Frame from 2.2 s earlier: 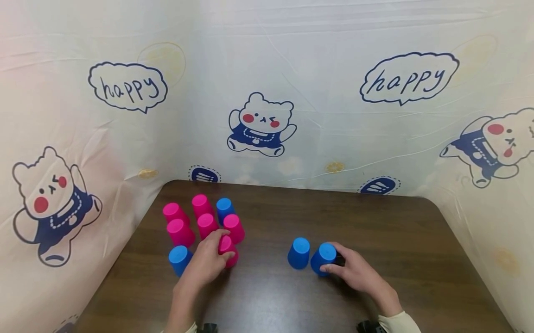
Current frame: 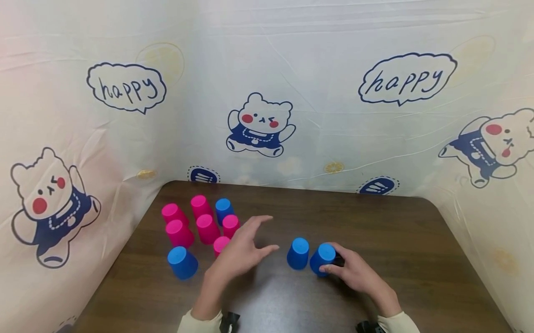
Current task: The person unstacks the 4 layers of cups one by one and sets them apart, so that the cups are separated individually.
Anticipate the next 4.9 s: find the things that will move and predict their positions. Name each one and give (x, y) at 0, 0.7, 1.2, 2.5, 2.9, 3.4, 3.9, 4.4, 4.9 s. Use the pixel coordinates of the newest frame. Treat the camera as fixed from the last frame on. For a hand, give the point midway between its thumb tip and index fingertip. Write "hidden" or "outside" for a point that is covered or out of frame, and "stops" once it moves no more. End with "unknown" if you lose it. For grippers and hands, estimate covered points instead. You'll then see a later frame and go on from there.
blue plastic cup: (298, 253) (298, 253) (300, 252) (299, 253) (291, 252) (275, 251) (258, 252) (249, 250) (250, 248)
left hand: (267, 233) (298, 239) (300, 247) (297, 249) (290, 248) (274, 246) (256, 247) (246, 245) (247, 244)

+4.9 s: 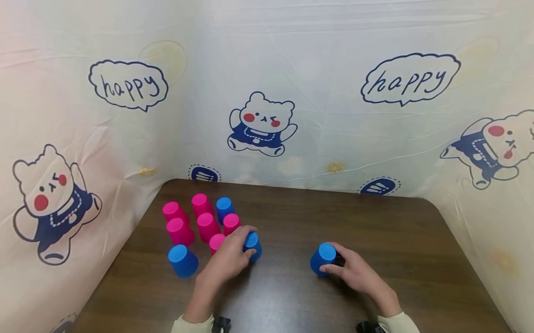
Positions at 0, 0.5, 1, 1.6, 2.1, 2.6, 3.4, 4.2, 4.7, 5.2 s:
blue plastic cup: (324, 259) (324, 259) (324, 259) (324, 259) (324, 259) (324, 259) (326, 260) (315, 263) (285, 271) (247, 276)
left hand: (248, 243) (248, 239) (249, 238) (260, 225) (294, 231) (319, 239) (326, 254) (315, 258) (285, 267) (246, 271)
right hand: (314, 257) (314, 257) (314, 256) (314, 256) (314, 256) (315, 256) (338, 260) (338, 263) stops

